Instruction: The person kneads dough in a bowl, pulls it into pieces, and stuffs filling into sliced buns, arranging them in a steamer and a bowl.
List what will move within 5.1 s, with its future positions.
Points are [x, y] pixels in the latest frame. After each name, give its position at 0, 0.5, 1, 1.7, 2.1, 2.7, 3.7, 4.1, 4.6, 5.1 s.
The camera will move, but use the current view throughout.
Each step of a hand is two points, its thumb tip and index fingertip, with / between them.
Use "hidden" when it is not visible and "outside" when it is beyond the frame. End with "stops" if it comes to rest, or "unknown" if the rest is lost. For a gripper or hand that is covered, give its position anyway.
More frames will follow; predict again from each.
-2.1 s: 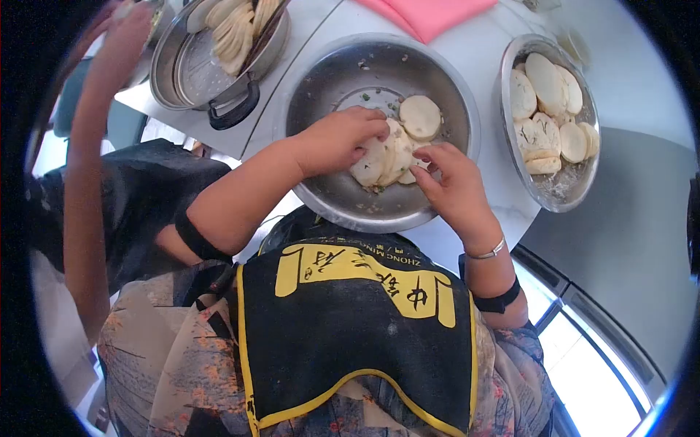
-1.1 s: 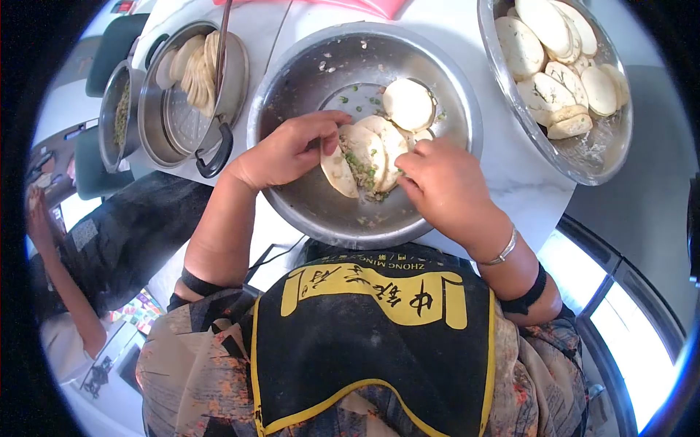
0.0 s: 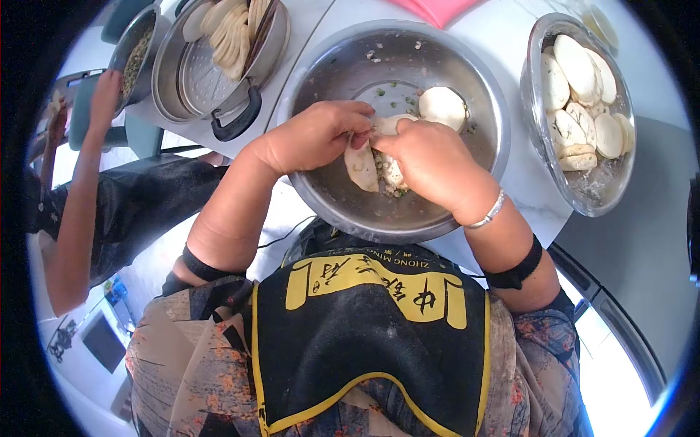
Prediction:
white stuffed slice with green filling: [372, 155] [363, 157] [362, 156] [388, 155] [393, 157] [366, 139] [383, 145] [383, 136] [363, 131] [374, 129]
left hand: [344, 141]/[350, 142] [331, 146]/[337, 148] [331, 150]/[337, 150] [372, 142]/[387, 133] [378, 145]/[400, 128] [349, 134]/[356, 123] [365, 140]/[381, 126] [359, 137]/[374, 121] [339, 159]/[352, 139] [338, 158]/[351, 139]
right hand: [401, 153]/[385, 146] [392, 156]/[384, 147] [397, 161]/[393, 156] [434, 149]/[437, 146] [436, 178]/[439, 175] [393, 204]/[394, 202] [390, 236]/[386, 230] [405, 219]/[401, 216] [383, 126]/[376, 125] [398, 107]/[392, 96]

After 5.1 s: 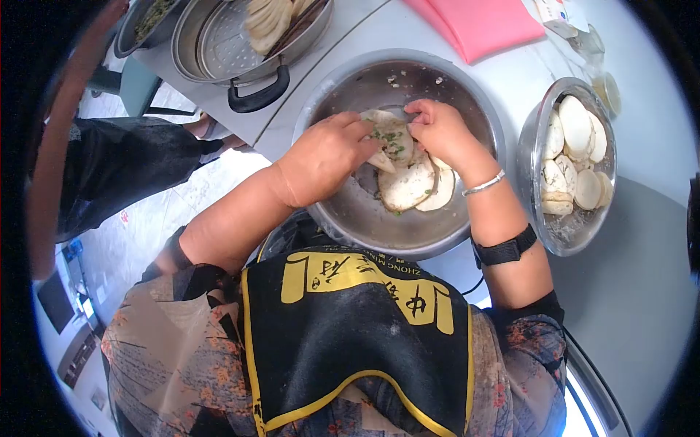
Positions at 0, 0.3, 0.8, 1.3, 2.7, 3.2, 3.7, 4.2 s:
white stuffed slice with green filling: [388, 140] [391, 145] [388, 149] [399, 153] hidden hidden hidden hidden
left hand: [353, 159]/[370, 145] [368, 139]/[385, 127] [378, 137]/[389, 125] [387, 159]/[403, 137] [302, 157]/[295, 119] [361, 196]/[376, 174] [386, 196]/[384, 183] [398, 175]/[394, 172]
right hand: [412, 126]/[408, 114] [407, 129]/[405, 124] [400, 132]/[395, 128] [409, 159]/[410, 148] [494, 166]/[498, 148] [422, 183]/[435, 168] [417, 182]/[424, 173] [397, 193]/[411, 172]

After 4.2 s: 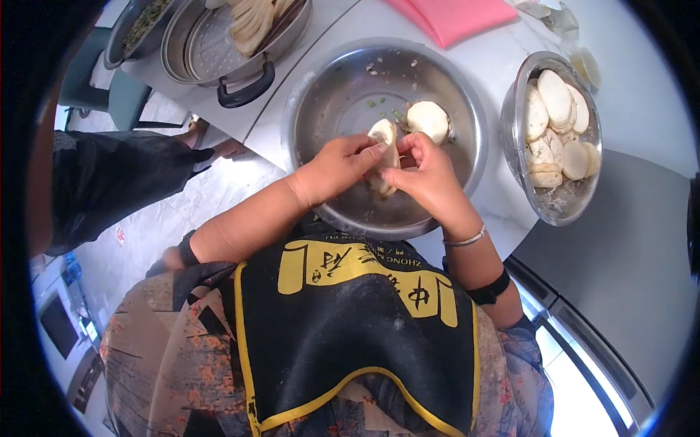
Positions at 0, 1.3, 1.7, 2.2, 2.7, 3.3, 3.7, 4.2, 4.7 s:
large speckled stuffed slice: [383, 156] [389, 155] [400, 156] [516, 153] [565, 135] stops
small round stuffed slice: [428, 121] [428, 121] [428, 121] [428, 121] [428, 121] [428, 121] [429, 128] [415, 130] [372, 156]
left hand: [383, 153]/[380, 153] [373, 144]/[381, 151] [374, 147]/[382, 152] [364, 137]/[372, 138] [366, 145]/[373, 144] [399, 137]/[403, 122] [424, 125]/[426, 106] [413, 127]/[419, 113] [363, 155]/[374, 140]
right hand: [384, 171]/[396, 152] [391, 167]/[391, 144] [401, 161]/[406, 140] [527, 162]/[527, 138] [572, 141]/[573, 127] [550, 134]/[554, 125] [434, 185]/[440, 176] [437, 182]/[440, 164] [425, 164]/[432, 151]

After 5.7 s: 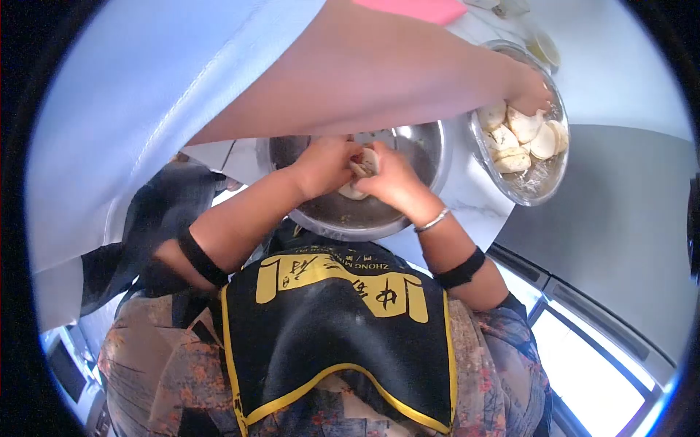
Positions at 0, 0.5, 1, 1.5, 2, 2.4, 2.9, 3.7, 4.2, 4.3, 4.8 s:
large steel mixing bowl: [352, 153] [352, 153] [352, 153] [354, 146] [358, 139] [320, 60] [337, 65] [212, 33] [222, 36] [238, 33] [310, 45]
small round stuffed slice: [361, 166] [378, 174] [508, 148] [498, 134] [499, 145] stops
oval white stuffed slice: [357, 184] [393, 158] [521, 140] [503, 136] [509, 138] stops
left hand: [350, 175]/[356, 159] [317, 158]/[320, 130] [258, 177]/[251, 159] [302, 190]/[293, 175] [300, 201]/[291, 179] [251, 163]/[251, 143] [254, 168]/[250, 139] [146, 162]/[152, 133] [162, 176]/[166, 147] [169, 174]/[172, 143] [230, 171]/[234, 148]
right hand: [360, 180]/[366, 155] [396, 178]/[403, 146] [519, 151]/[526, 130] [498, 143]/[504, 121] [518, 191]/[530, 170] [492, 165]/[508, 129] [266, 14]/outside [183, 56]/[185, 50] [204, 123]/[199, 116] [221, 82]/[208, 73] [306, 120]/[297, 109]

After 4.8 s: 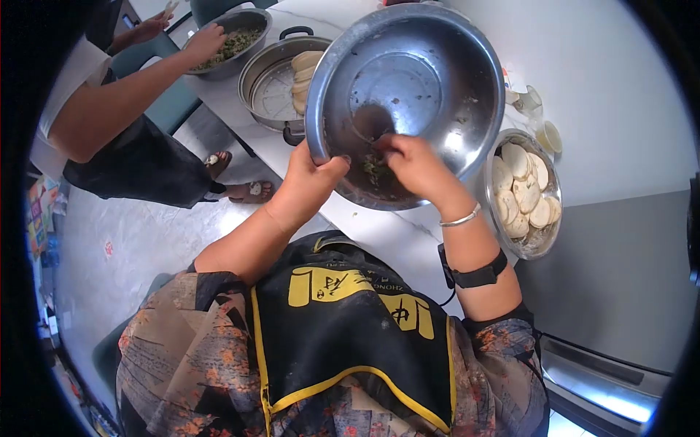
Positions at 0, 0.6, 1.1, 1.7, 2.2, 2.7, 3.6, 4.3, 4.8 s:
large steel mixing bowl: [405, 106] [413, 132] [401, 159] [406, 140] [397, 165] [391, 185] stops
smooth white stuffed slice: [515, 160] [515, 160] [515, 160] [515, 160] [515, 160] [515, 160] [523, 166] [526, 163] [530, 163]
left hand: [348, 157]/[351, 147] [365, 154]/[361, 132] [383, 128]/[362, 131] [389, 109]/[368, 121] [361, 159]/[362, 164] [337, 183]/[331, 181] [520, 154]/[526, 156] stops
right hand: [391, 152]/[385, 143] [376, 161]/[379, 157] [353, 154]/[339, 158] [396, 123]/[384, 127] [500, 202]/[491, 202] [549, 234]/[544, 233] [560, 172]/[557, 174] [533, 151]/[527, 153] [535, 146]/[528, 143]

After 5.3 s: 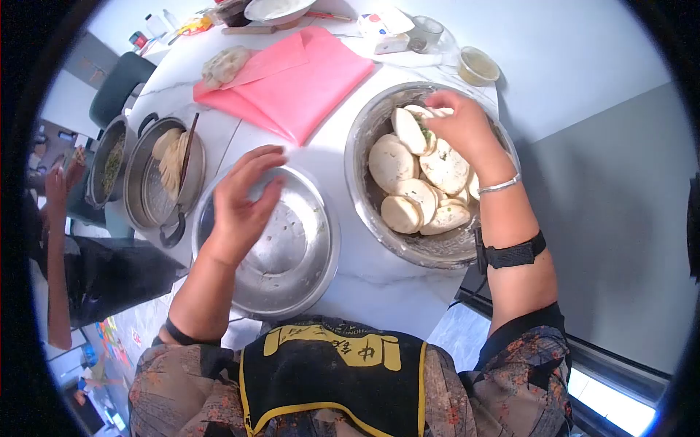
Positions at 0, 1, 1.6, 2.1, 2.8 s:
smooth white stuffed slice: [412, 129] [405, 132] [404, 132] [388, 134] [388, 134]
left hand: [278, 181]/[282, 161] [200, 280]/[187, 260] [209, 287]/[195, 271] [236, 286]/[244, 276] [225, 288]/[231, 265]
right hand: [430, 112]/[431, 109] [413, 125]/[430, 118] [415, 123]/[429, 119] [447, 115]/[449, 108] [410, 353]/[413, 347]

